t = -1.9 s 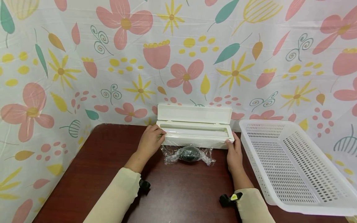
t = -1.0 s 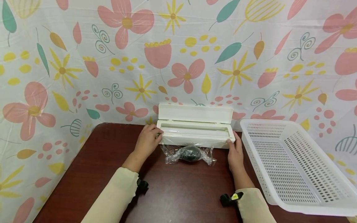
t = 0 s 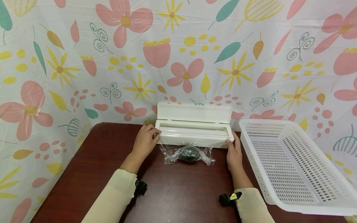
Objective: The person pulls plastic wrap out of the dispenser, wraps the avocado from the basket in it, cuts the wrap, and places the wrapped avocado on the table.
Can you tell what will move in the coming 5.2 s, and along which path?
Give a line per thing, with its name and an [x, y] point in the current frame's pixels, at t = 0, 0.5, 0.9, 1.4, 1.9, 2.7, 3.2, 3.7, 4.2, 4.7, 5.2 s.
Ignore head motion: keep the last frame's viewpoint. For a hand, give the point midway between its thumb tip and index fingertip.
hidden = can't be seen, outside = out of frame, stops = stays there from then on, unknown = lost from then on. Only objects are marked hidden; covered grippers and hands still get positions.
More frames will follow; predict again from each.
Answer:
dark green avocado in plastic wrap: [189, 154] [189, 154] [189, 154] [189, 154] [189, 153] [189, 153] [190, 156] [192, 160] [192, 161] [192, 162] [191, 167]
left hand: [166, 133] [166, 133] [166, 133] [186, 143] [194, 152] [194, 152] [195, 155] [196, 158] [196, 159] [196, 159] [196, 163]
right hand: [236, 135] [236, 135] [237, 135] [237, 135] [237, 135] [237, 134] [237, 134] [235, 131] [209, 138] [196, 160] [196, 167]

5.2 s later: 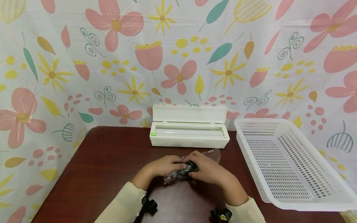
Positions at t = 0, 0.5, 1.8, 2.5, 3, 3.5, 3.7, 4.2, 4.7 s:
dark green avocado in plastic wrap: [188, 168] [187, 166] [189, 165] [188, 165] [185, 164] [185, 162] [186, 164] [183, 160] [183, 156]
left hand: [192, 164] [192, 159] [192, 166] [192, 163] [191, 160] [192, 157] [191, 164] [191, 161] [191, 156]
right hand: [192, 168] [193, 166] [200, 163] [201, 159] [193, 164] [193, 162] [192, 163] [187, 147] [184, 148]

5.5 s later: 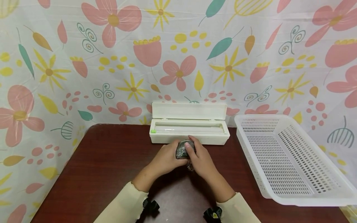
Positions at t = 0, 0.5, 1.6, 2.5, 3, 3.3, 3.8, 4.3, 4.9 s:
left hand: [193, 152] [194, 153] [195, 149] [195, 156] [194, 155] [192, 153] [187, 153] [185, 154] [182, 138]

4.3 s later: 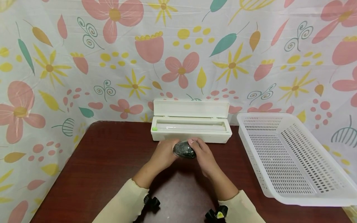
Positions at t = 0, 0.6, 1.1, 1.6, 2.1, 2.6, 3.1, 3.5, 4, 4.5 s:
dark green avocado in plastic wrap: [185, 149] [189, 146] [191, 144] [191, 144] [190, 145] [191, 147] [192, 148] [190, 148] [187, 146] [186, 146]
left hand: [186, 152] [184, 136] [184, 134] [189, 136] [191, 137] [193, 140] [195, 141] [195, 143] [191, 140] [188, 139]
right hand: [193, 141] [199, 137] [202, 135] [199, 136] [199, 135] [201, 135] [202, 138] [200, 137] [198, 136] [194, 142]

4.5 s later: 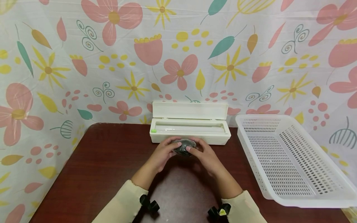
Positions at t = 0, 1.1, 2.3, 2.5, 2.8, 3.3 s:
dark green avocado in plastic wrap: [185, 147] [183, 156] [182, 157] stops
left hand: [187, 141] [185, 150] stops
right hand: [193, 144] [192, 151] [190, 151] stops

